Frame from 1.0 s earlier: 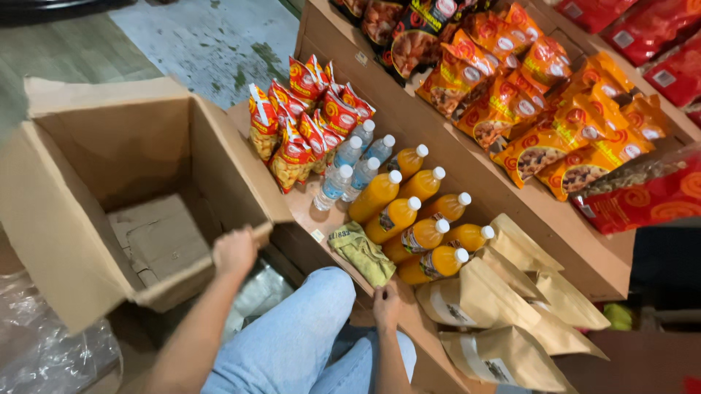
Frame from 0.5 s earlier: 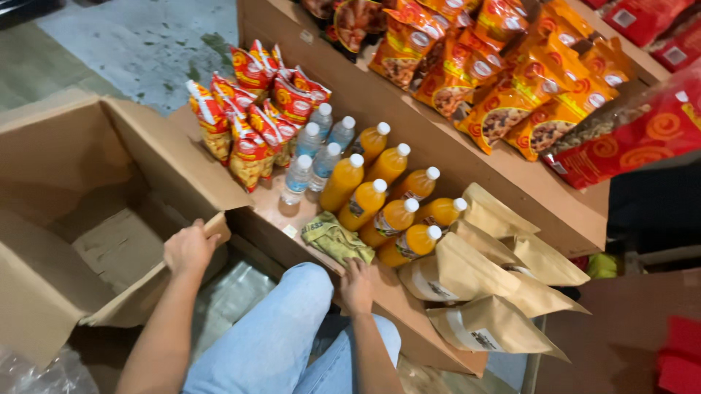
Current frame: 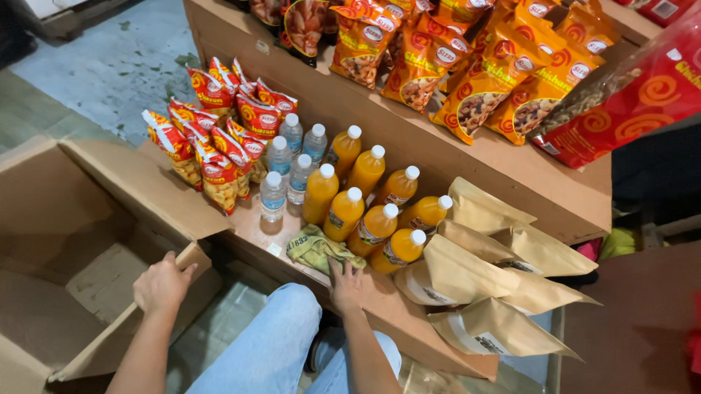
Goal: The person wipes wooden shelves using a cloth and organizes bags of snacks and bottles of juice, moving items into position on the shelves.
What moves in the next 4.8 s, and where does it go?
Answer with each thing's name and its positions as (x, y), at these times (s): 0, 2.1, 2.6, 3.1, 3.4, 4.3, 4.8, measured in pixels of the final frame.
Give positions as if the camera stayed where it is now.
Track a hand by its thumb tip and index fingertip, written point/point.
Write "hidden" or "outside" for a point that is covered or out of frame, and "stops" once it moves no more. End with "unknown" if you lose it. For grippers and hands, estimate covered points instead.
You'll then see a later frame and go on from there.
open cardboard box: (88, 268) (175, 212) stops
light green printed cloth: (322, 252) (515, 170) (518, 172) (522, 174) (522, 174) (521, 172) (512, 173)
right hand: (328, 291)/(329, 259) (488, 196)/(512, 163) (490, 196)/(515, 163) (498, 200)/(518, 168) (497, 199)/(519, 167) (494, 189)/(516, 163) (545, 178)/(537, 156)

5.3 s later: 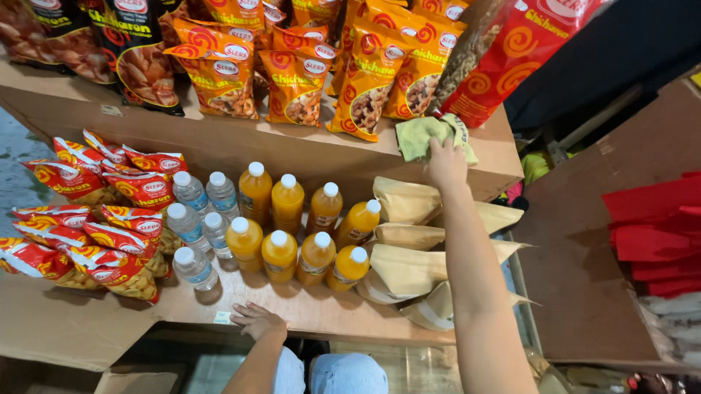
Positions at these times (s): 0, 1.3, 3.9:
light green printed cloth: (433, 139) (430, 145) (428, 154)
right hand: (428, 164)/(432, 147) (427, 175)/(412, 141) (440, 171)/(414, 154)

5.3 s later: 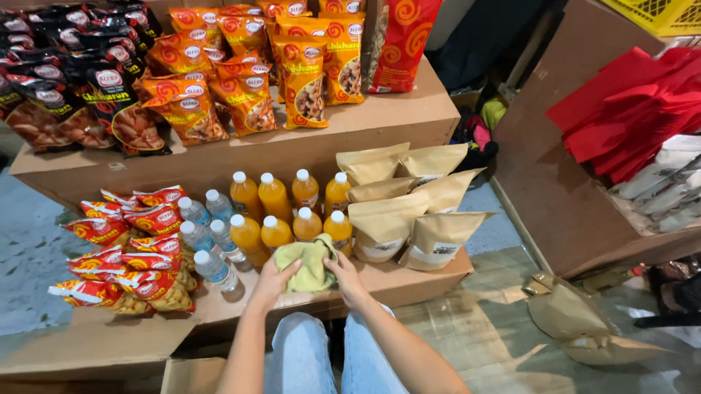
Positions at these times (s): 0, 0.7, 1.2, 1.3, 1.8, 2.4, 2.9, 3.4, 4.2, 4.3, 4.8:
light green printed cloth: (307, 265) (310, 282) (309, 282) (313, 280) (334, 275) (363, 272) (400, 291) (453, 303) (395, 262) (386, 250) (354, 102)
left hand: (311, 265)/(300, 246) (333, 289)/(321, 277) (327, 297)/(316, 274) (322, 297)/(312, 272) (342, 298)/(340, 272) (361, 289)/(371, 272) (396, 300)/(406, 294) (457, 312)/(450, 281) (325, 274)/(335, 272) (311, 284)/(306, 276) (298, 286)/(312, 281)
right hand: (321, 256)/(325, 244) (335, 284)/(330, 280) (334, 288)/(327, 282) (330, 293)/(321, 283) (347, 294)/(333, 280) (377, 283)/(371, 270) (410, 309)/(403, 288) (458, 316)/(466, 298) (411, 274)/(407, 257) (401, 261)/(399, 244) (363, 125)/(357, 85)

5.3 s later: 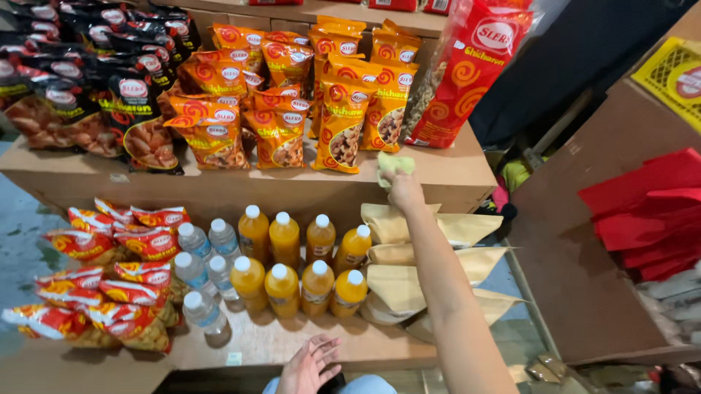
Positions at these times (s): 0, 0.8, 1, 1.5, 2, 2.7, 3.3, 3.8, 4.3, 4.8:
light green printed cloth: (394, 169) (371, 188) (384, 173) (337, 190) (176, 189) (250, 186) (218, 193) (231, 192) (283, 192) (327, 190)
left hand: (309, 346)/(329, 340) (314, 343)/(332, 337) (311, 348)/(329, 341) (314, 347)/(330, 343) (305, 347)/(324, 341) (312, 346)/(328, 344) (304, 345)/(322, 340) (299, 352)/(314, 346) stops
right hand: (396, 197)/(375, 179) (378, 196)/(349, 185) (385, 187)/(365, 169) (324, 198)/(324, 193) (163, 218)/(164, 215) (235, 215)/(230, 210) (206, 226)/(197, 217) (232, 208)/(227, 210) (287, 207)/(289, 212) (316, 209)/(319, 209)

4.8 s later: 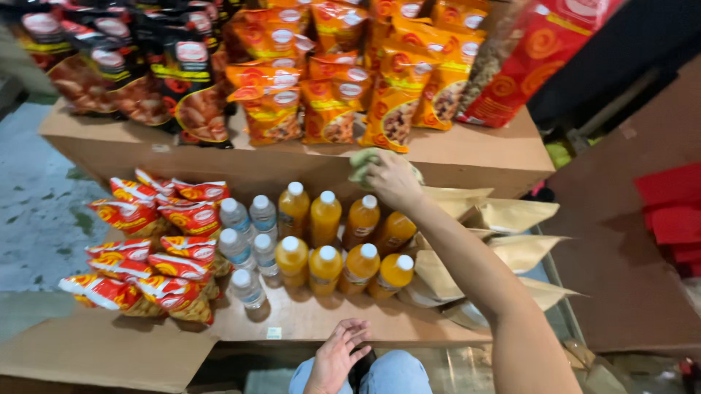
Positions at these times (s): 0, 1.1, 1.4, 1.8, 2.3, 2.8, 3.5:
light green printed cloth: (377, 167) (452, 149) (520, 166) (485, 161) (434, 155) (489, 158) (524, 139)
left hand: (343, 333)/(358, 327) (340, 330)/(358, 321) (343, 328)/(361, 320) (354, 325)/(371, 320) (360, 328)/(378, 319) (472, 159)/(469, 154) (493, 156)/(494, 133)
right hand: (365, 188)/(368, 188) (471, 159)/(443, 142) (536, 169)/(535, 169) (493, 168)/(474, 158) (438, 171)/(425, 156) (496, 176)/(482, 157) (515, 112)/(511, 103)

